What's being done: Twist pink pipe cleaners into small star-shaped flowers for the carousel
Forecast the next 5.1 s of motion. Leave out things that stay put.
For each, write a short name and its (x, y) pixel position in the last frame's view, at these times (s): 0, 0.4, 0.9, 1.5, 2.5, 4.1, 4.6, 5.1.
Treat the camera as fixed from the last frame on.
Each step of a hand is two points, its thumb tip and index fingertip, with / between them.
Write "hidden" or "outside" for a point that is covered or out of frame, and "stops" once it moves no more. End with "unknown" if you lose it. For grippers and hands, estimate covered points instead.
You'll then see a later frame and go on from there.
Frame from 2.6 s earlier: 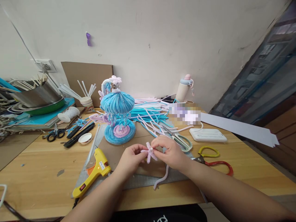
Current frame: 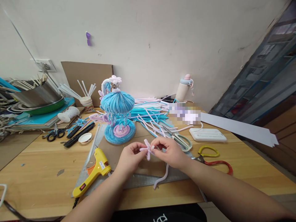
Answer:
pink pipe cleaner star flower: (149, 149) (149, 149) (149, 149) (152, 154) (142, 142) (145, 159) (145, 160) (146, 168)
short pink pipe cleaner piece: (153, 147) (153, 147) (153, 148) (163, 139) (157, 135) hidden hidden hidden
left hand: (151, 149)/(148, 149) (151, 149)/(148, 149) (150, 150)/(148, 149) (151, 154)/(150, 154) (141, 142)/(140, 142) unknown
right hand: (153, 150)/(153, 151) (153, 149)/(152, 150) (152, 150)/(152, 151) (162, 140)/(164, 140) (157, 136)/(158, 137) (150, 159)/(151, 161) (150, 159)/(152, 161) (150, 169)/(151, 166)

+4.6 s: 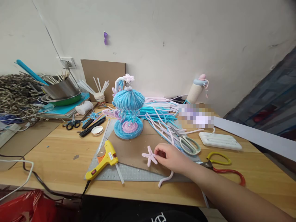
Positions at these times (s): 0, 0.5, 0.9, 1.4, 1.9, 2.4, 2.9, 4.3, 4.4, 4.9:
pink pipe cleaner star flower: (150, 156) (152, 164) (157, 168) (160, 165) (161, 170) (155, 143) (153, 147) (154, 152) (156, 153) (157, 156)
right hand: (155, 156)/(157, 158) (155, 164)/(156, 162) (160, 165)/(159, 162) (165, 160)/(160, 161) (163, 166)/(161, 165) (158, 147)/(159, 151) (155, 146)/(156, 151) (160, 148)/(157, 146) (161, 151)/(157, 150) (161, 155)/(158, 155)

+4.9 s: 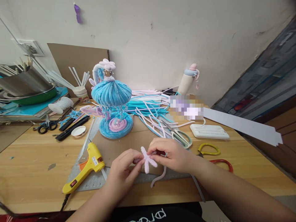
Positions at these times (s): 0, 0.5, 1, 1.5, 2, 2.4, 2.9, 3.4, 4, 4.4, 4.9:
pink pipe cleaner star flower: (148, 158) (148, 161) (148, 163) (148, 164) (148, 164) (148, 164) (148, 165) (148, 163) (147, 164) (147, 159) (147, 157)
left hand: (142, 162)/(144, 162) (143, 163)/(147, 164) (143, 164)/(148, 166) (142, 166)/(147, 168) (144, 166)/(148, 168) (143, 166)/(148, 168) (144, 166)/(148, 168) (144, 164)/(146, 167) (144, 164)/(147, 167) (145, 159)/(147, 163) (146, 158)/(147, 162)
right hand: (151, 158)/(148, 158) (151, 160)/(150, 161) (151, 163)/(150, 164) (152, 164)/(150, 165) (152, 165)/(150, 166) (151, 166)/(150, 166) (151, 165)/(150, 167) (151, 163)/(149, 165) (149, 165)/(149, 165) (149, 160)/(149, 160) (149, 157)/(148, 157)

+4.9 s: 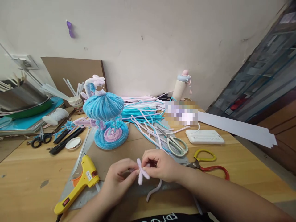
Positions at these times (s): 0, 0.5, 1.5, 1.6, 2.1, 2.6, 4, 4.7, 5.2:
pink pipe cleaner star flower: (141, 170) (142, 169) (141, 170) (142, 169) (141, 165) (140, 159) (139, 152) (141, 154) (141, 157)
left hand: (140, 171)/(141, 175) (140, 169)/(141, 173) (140, 170)/(141, 174) (141, 169)/(142, 173) (140, 165)/(140, 167) (139, 163)/(141, 164) (142, 151)/(140, 160) (139, 153)/(136, 154) (143, 158)/(143, 161)
right hand: (143, 170)/(142, 170) (144, 169)/(143, 170) (142, 171)/(143, 171) (143, 169)/(144, 170) (143, 166)/(142, 164) (143, 160)/(146, 161) (144, 153)/(148, 158) (142, 154)/(144, 160) (142, 154)/(144, 159)

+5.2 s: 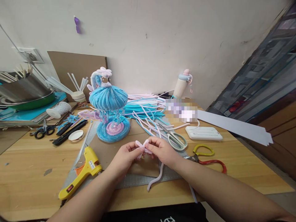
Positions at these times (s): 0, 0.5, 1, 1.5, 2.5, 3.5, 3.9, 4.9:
pink pipe cleaner star flower: (143, 147) (140, 146) (140, 146) (143, 151) (143, 152) (145, 159) (143, 150) (145, 156)
left hand: (145, 147)/(145, 151) (143, 144)/(143, 149) (143, 145)/(143, 153) (145, 149)/(143, 156) (146, 149)/(145, 159) (149, 158)/(147, 166) (145, 149)/(144, 156) (148, 153)/(148, 159)
right hand: (144, 144)/(146, 149) (146, 148)/(143, 147) (147, 146)/(144, 146) (148, 145)/(144, 139) (146, 150)/(145, 148) stops

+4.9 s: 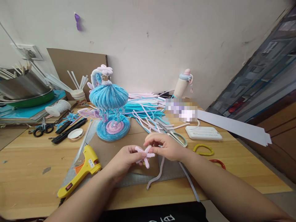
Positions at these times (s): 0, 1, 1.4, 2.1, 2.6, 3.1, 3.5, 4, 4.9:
pink pipe cleaner star flower: (145, 155) (144, 155) (140, 149) (142, 154) (144, 154) (141, 146) (141, 146) (143, 140) (147, 149)
left hand: (148, 152)/(148, 158) (148, 154)/(146, 159) (144, 147)/(142, 153) (146, 153)/(143, 160) (147, 153)/(144, 155) (143, 146)/(142, 151) (143, 145)/(144, 149) (140, 141)/(141, 143) (145, 149)/(146, 148)
right hand: (148, 150)/(145, 146) (148, 151)/(146, 155) (148, 148)/(146, 144) (149, 150)/(147, 154) (147, 149)/(145, 144) (146, 147)/(144, 145) (146, 146)/(145, 146) (148, 142)/(147, 141) (145, 146)/(145, 153)

